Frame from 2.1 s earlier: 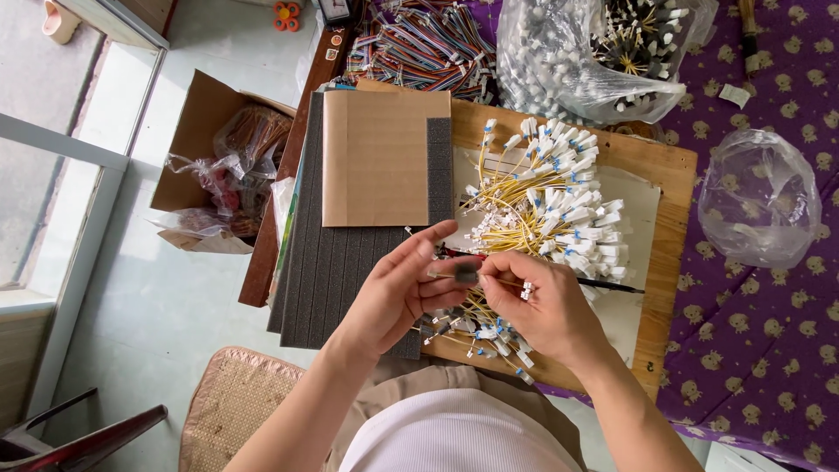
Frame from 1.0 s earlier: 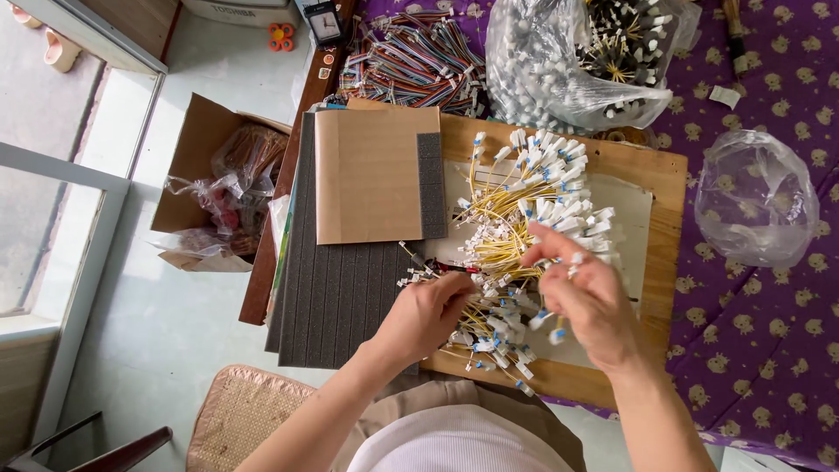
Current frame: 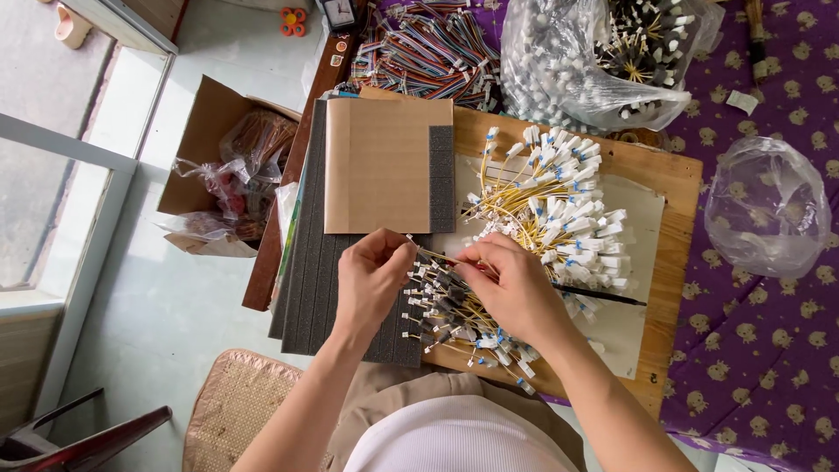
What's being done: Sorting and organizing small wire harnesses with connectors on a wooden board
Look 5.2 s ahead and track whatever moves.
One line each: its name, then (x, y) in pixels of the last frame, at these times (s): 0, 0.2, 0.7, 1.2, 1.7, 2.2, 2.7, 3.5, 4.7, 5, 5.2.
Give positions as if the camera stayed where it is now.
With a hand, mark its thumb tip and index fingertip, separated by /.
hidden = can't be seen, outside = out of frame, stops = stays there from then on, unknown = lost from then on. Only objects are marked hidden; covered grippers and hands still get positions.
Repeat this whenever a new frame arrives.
small grey foam pad: (442, 132) (442, 132) (442, 132) (443, 134) (433, 129) (462, 280) (462, 274) (466, 274) (453, 252) stops
yellow wire with white connectors: hidden hidden hidden hidden hidden (476, 266) (463, 267) (467, 275) (473, 285) (449, 251) (450, 255)
left hand: (412, 249)/(417, 255) (412, 253)/(417, 256) (424, 209)/(420, 198) (448, 158)/(428, 125) (440, 145)/(421, 135) (462, 284)/(461, 287) (460, 272)/(456, 280) (469, 285)/(476, 262) (473, 292)/(467, 274) (447, 249)/(449, 249) (439, 244)/(440, 252)
right hand: (464, 266)/(458, 261) (460, 259)/(459, 255) (481, 264)/(476, 265) (478, 278)/(475, 269) (475, 274)/(473, 273) (472, 273)/(472, 275) (474, 271)/(472, 269) (485, 277)/(481, 279) (509, 262)/(495, 252) (473, 268)/(453, 241) (467, 261)/(463, 250)

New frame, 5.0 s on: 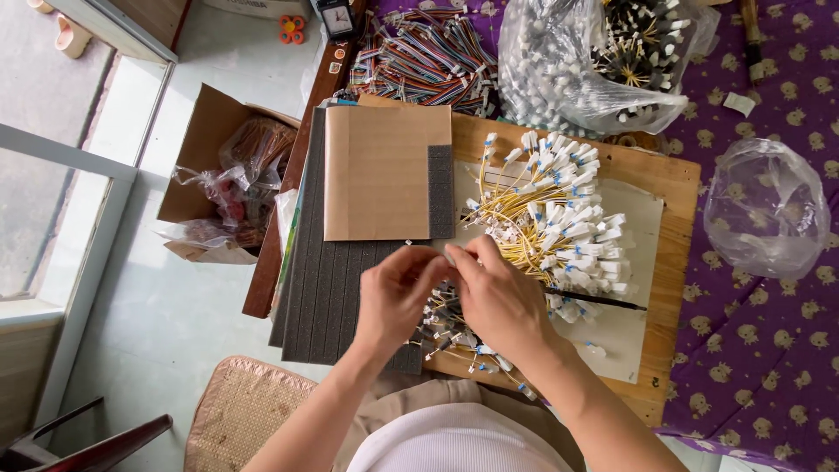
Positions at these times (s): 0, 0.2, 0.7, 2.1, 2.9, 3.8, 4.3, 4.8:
small grey foam pad: (439, 152) (439, 152) (448, 154) (465, 276) (468, 274) hidden hidden hidden
yellow wire with white connectors: hidden hidden hidden (468, 270) (469, 277) (469, 292) (448, 282) (436, 271)
left hand: (445, 260)/(447, 260) (437, 255)/(438, 261) (448, 169)/(432, 149) (463, 273)/(459, 284) (474, 293)/(471, 257) (459, 300)/(465, 289) (433, 281)/(430, 282) (421, 269)/(423, 269)
right hand: (471, 278)/(451, 251) (466, 270)/(462, 259) (474, 273)/(480, 231) (481, 285)/(470, 274) (481, 280)/(477, 287) (523, 236)/(511, 227) (544, 192)/(509, 188) (533, 192)/(515, 195)

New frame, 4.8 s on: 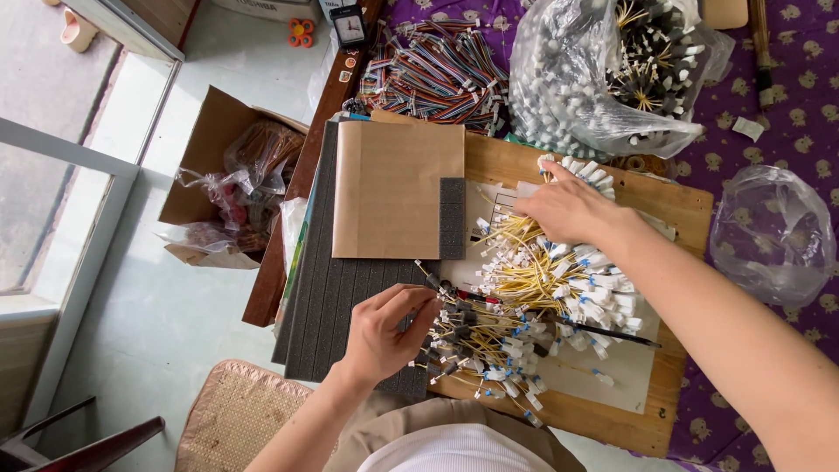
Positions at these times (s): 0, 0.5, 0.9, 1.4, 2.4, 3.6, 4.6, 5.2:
yellow wire with white connectors: (452, 304) (454, 302) (449, 294) hidden hidden hidden (486, 271) (472, 305)
bunch of yellow wires with white connectors: (531, 223) (537, 228) (550, 236) (574, 259) (606, 257) (556, 396) (532, 394) (540, 355)
left hand: (436, 301)/(439, 301) (441, 294)/(444, 298) (441, 287)/(443, 289) (515, 265)/(539, 207) (501, 219)/(502, 233) (586, 296)/(594, 321) (482, 247)/(483, 256) (463, 292)/(457, 293)
right hand: (547, 220)/(527, 221) (544, 224)/(557, 237) (534, 247)/(564, 256) (551, 268)/(556, 282) (585, 240)/(567, 243) (530, 377)/(529, 403) (491, 384)/(473, 364) (506, 326)/(508, 353)

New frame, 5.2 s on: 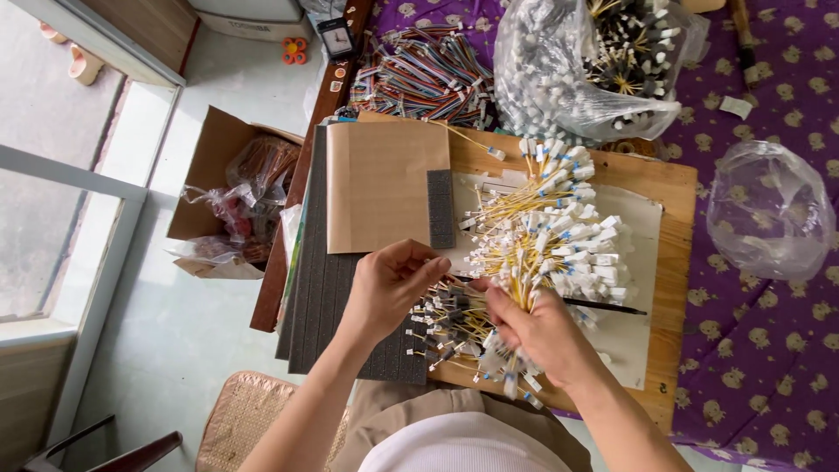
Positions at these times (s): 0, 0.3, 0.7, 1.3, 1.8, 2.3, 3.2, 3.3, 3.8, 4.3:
small grey foam pad: (439, 177) (439, 177) (442, 178) (427, 245) (463, 286) (464, 287) (471, 284) (473, 281) (485, 296) hidden
bunch of yellow wires with white connectors: (518, 315) (513, 297) (514, 288) (518, 284) (515, 285) (515, 288) (539, 304) (540, 306) (542, 295) (599, 293)
yellow wire with white connectors: hidden hidden hidden hidden (464, 274) (465, 279) (471, 285) (473, 283) (482, 299) (476, 307)
left hand: (445, 266)/(442, 268) (426, 258)/(429, 270) (443, 187)/(431, 175) (423, 255)/(419, 241) (461, 292)/(459, 300) (465, 279)/(461, 295) (453, 279)/(469, 268) (435, 265)/(464, 256) (485, 314)/(476, 251) (459, 308)/(464, 294)
right hand: (491, 298)/(495, 324) (474, 280)/(493, 293) (474, 279)/(498, 320) (482, 280)/(477, 278) (479, 279)/(474, 273) (480, 282)/(473, 275) (495, 298)/(491, 291) (495, 301)/(492, 292) (496, 297)/(505, 312) (568, 265)/(551, 250)

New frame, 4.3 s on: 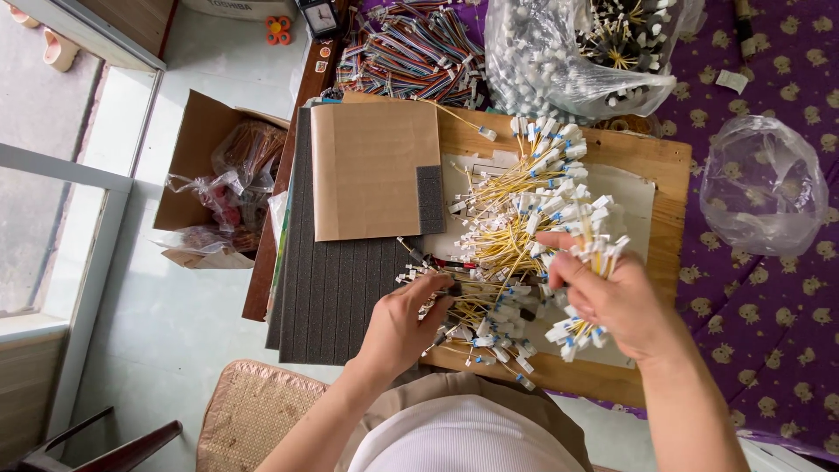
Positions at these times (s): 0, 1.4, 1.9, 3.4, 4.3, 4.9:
small grey foam pad: (429, 172) (429, 172) (433, 180) (447, 282) (445, 284) (444, 277)
bunch of yellow wires with white connectors: (590, 282) (490, 268) (500, 265) (502, 268) (517, 277) (512, 282)
yellow wire with white connectors: hidden (459, 254) (469, 248) (452, 269) (454, 281) (451, 277)
left hand: (448, 299)/(453, 284) (410, 217)/(407, 223) (438, 190)/(426, 171) (452, 276)/(450, 286) (457, 292)/(465, 267) (448, 293)/(432, 218)
right hand: (559, 254)/(541, 238) (458, 274)/(460, 266) (466, 271)/(467, 264) (462, 273)/(459, 261) (474, 274)/(471, 270) (464, 276)/(470, 290)

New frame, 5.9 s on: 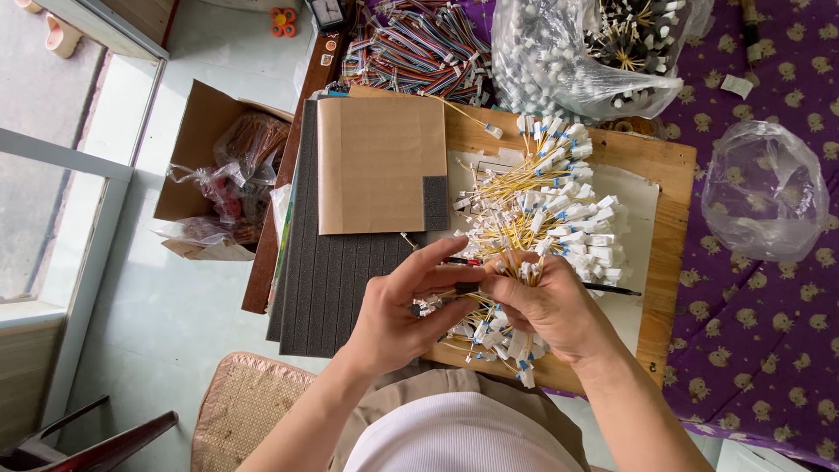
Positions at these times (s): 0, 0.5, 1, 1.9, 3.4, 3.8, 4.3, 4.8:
small grey foam pad: (435, 182) (435, 182) (435, 182) (435, 182) (447, 283) (450, 284) (452, 275) (467, 281)
bunch of yellow wires with white connectors: (527, 282) (595, 263) (612, 272) (522, 270) (506, 271) (507, 270) (512, 270) (536, 272)
yellow wire with white connectors: (467, 292) (473, 276) (517, 280) hidden hidden hidden hidden hidden
yellow wire with white connectors: hidden hidden hidden hidden hidden hidden (456, 263) (473, 274)
left hand: (473, 308)/(465, 239) (443, 277)/(453, 273) (516, 289)/(506, 293) (383, 193)/(398, 204) (438, 290)/(442, 289) (447, 278)/(448, 284) (450, 266)/(449, 284) (460, 271)/(473, 263)
right hand: (479, 279)/(484, 289) (599, 216)/(568, 226) (591, 232)/(583, 213) (485, 249)/(480, 251) (465, 263)/(462, 258) (467, 267)/(462, 256) (466, 267)/(466, 259) (484, 265)/(483, 261)

